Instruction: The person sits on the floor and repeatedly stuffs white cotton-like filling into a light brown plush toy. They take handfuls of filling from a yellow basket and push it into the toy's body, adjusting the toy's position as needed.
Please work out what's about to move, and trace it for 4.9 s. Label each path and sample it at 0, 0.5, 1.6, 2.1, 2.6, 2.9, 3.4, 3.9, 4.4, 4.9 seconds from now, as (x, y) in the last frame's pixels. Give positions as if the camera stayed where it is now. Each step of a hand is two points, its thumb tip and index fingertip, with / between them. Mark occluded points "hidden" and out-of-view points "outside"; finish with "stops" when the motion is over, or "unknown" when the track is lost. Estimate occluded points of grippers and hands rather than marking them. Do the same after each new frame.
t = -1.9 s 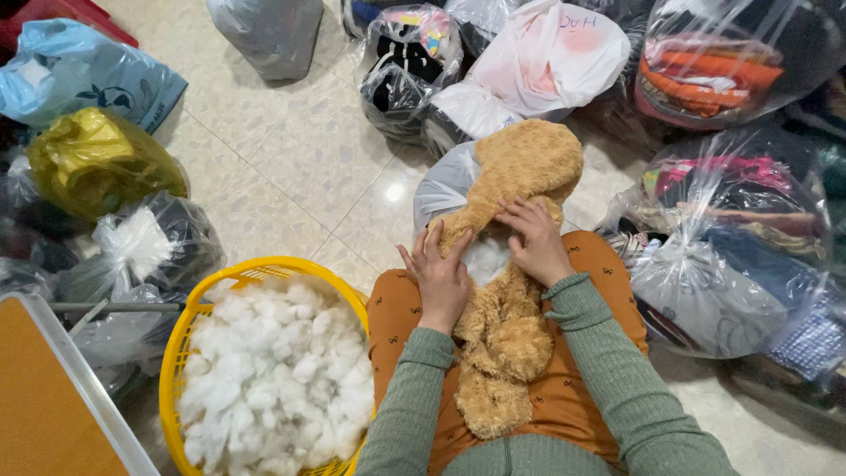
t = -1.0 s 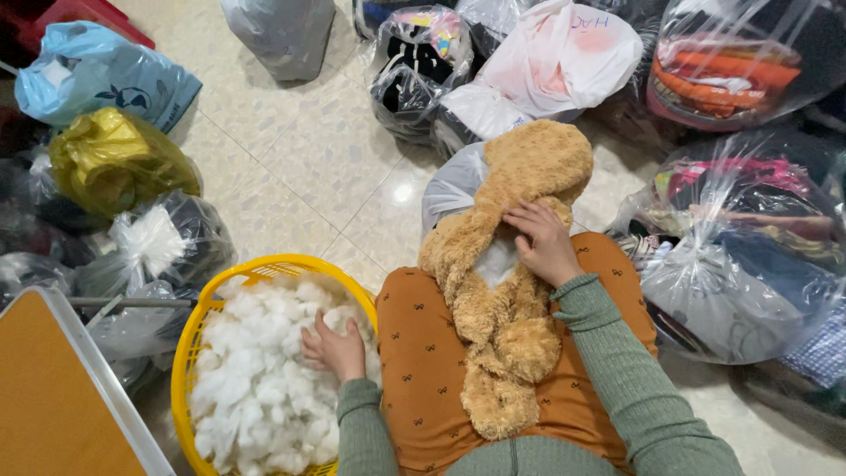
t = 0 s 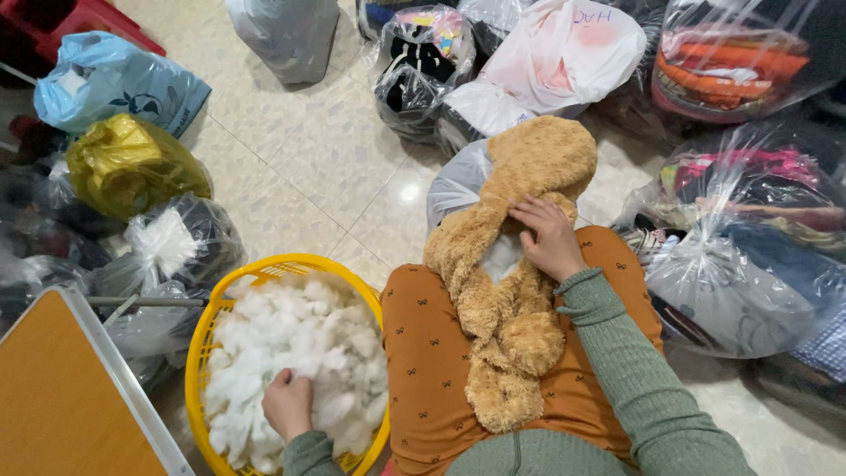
handful of white filling: (299, 370) (300, 306) (485, 258) (496, 266) (509, 258) (502, 251) (499, 253) (504, 247) (509, 255) (511, 248)
left hand: (298, 379)/(285, 367) (299, 324)/(297, 308) (506, 264)/(502, 251) (497, 265)/(439, 224) (508, 279)/(516, 249) (491, 271)/(496, 253) (495, 272)/(476, 234) (513, 279)/(513, 256) (497, 259)/(495, 240) (495, 259)/(493, 250)
right hand: (527, 232)/(513, 212) (528, 230)/(514, 211) (495, 250)/(494, 224) (504, 237)/(508, 232) (520, 224)/(527, 225) (517, 269)/(507, 247) (524, 253)/(520, 242) (521, 250)/(522, 243) (526, 245)/(519, 234) (517, 240)/(541, 186)

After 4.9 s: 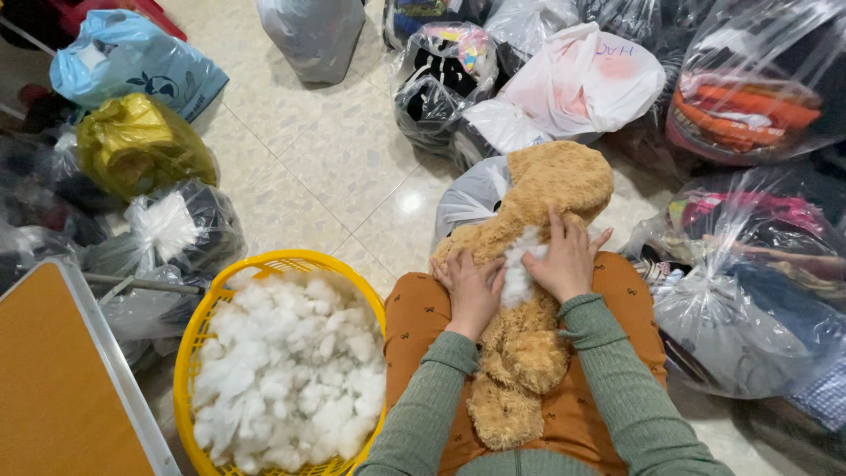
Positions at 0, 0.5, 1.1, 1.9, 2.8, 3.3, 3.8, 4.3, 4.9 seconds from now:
left hand: (506, 274)/(503, 265) (507, 279)/(504, 273) (496, 270)/(490, 264) (504, 285)/(500, 266) (506, 288)/(495, 270) (493, 280)/(498, 263) (475, 278)/(482, 261) (472, 279)/(479, 265) (506, 274)/(482, 259)
right hand: (527, 257)/(556, 207) (543, 255)/(548, 227) (525, 269)/(544, 225) (534, 255)/(554, 198) (529, 260)/(538, 221) (532, 265)/(541, 232) (531, 254)/(546, 224) (526, 264)/(536, 230) (539, 241)/(547, 230)

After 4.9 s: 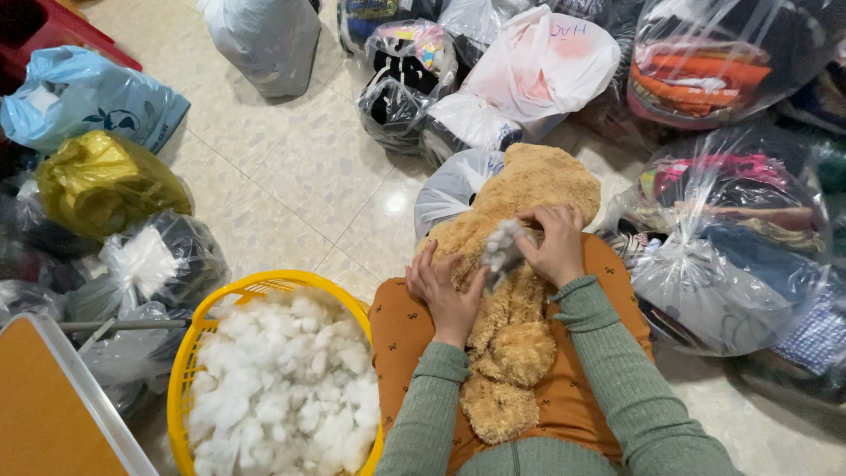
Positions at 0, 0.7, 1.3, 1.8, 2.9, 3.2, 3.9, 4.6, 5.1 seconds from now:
handful of white filling: (502, 245) (508, 245) (504, 244) (518, 245) (502, 252) (506, 251) (505, 240) (520, 236) (508, 236)
left hand: (485, 269)/(459, 256) (469, 267)/(465, 264) stops
right hand: (514, 231)/(521, 219) (506, 241)/(523, 215) (524, 235)/(520, 213) (549, 203)/(541, 207) (515, 225)/(526, 227) (529, 218)/(536, 204) (492, 262)/(522, 192) (527, 213)/(535, 194) (513, 253)/(511, 197)

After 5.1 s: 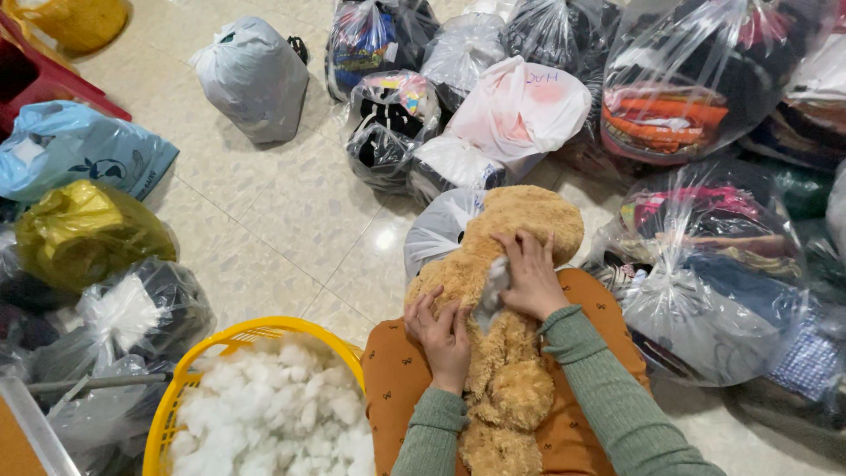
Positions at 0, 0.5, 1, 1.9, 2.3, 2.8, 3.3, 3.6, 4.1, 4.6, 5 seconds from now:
handful of white filling: (497, 275) (507, 274) (495, 271) (497, 282) (494, 275) (498, 264) (498, 257) hidden hidden hidden hidden
right hand: (503, 291)/(498, 237) (527, 243)/(517, 221) (486, 280)/(491, 243) (508, 258)/(519, 225) (504, 271)/(491, 236) (508, 256)/(504, 229) (494, 258)/(513, 211) (476, 279)/(444, 246) (501, 266)/(507, 209) (504, 227)/(507, 229) (512, 265)/(528, 210)

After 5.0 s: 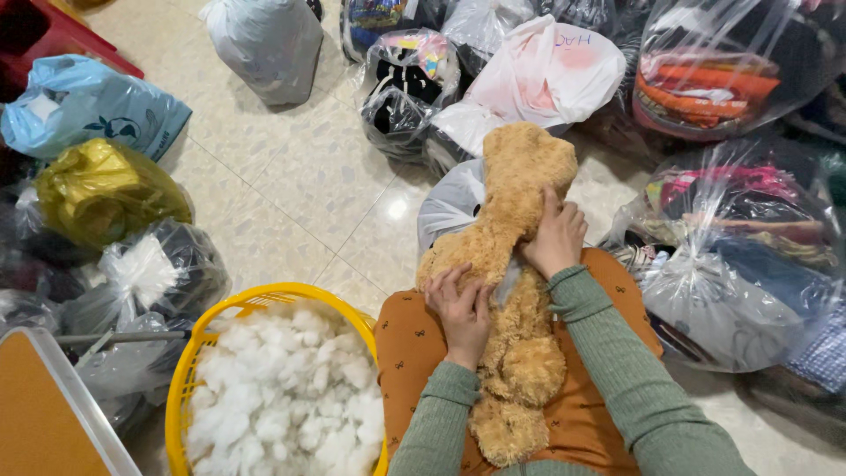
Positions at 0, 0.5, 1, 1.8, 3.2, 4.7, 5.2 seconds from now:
right hand: (529, 242)/(550, 184) (523, 234)/(545, 188) (515, 207)/(510, 207) (517, 225)/(568, 201) (522, 232)/(561, 184) (540, 225)/(596, 185) (540, 227)/(536, 188)

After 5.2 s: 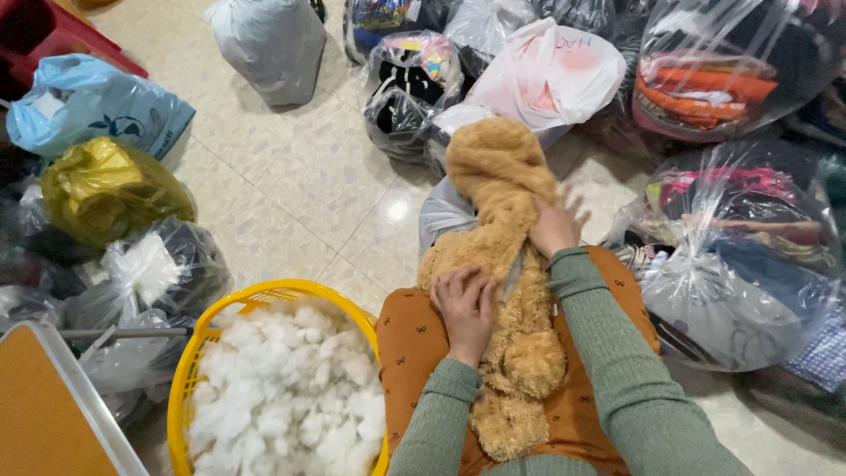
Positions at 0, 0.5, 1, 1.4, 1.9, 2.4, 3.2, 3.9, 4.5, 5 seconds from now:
light brown plush toy: (504, 283) (509, 285) (511, 284) (508, 283) (504, 283) (518, 268) (520, 270) (514, 277) (518, 288) (511, 283)
handful of white filling: hidden hidden hidden hidden hidden hidden (286, 403) (317, 355) (526, 258) (517, 277)
left hand: (490, 285)/(486, 282) (486, 280)/(484, 279) (470, 276)/(468, 276) (480, 279)/(476, 276) (468, 287)/(465, 280) (323, 372)/(295, 371) (301, 420)/(286, 409) (316, 380)/(301, 366) (522, 291)/(517, 270) (504, 291)/(498, 270)
right hand: (540, 226)/(536, 187) (522, 228)/(535, 188) (548, 243)/(549, 215) (531, 242)/(524, 228) (542, 241)/(536, 230) (555, 231)/(542, 224) (547, 232)/(538, 230) (538, 235)/(530, 228) (535, 243)/(533, 227) (519, 252)/(518, 244)

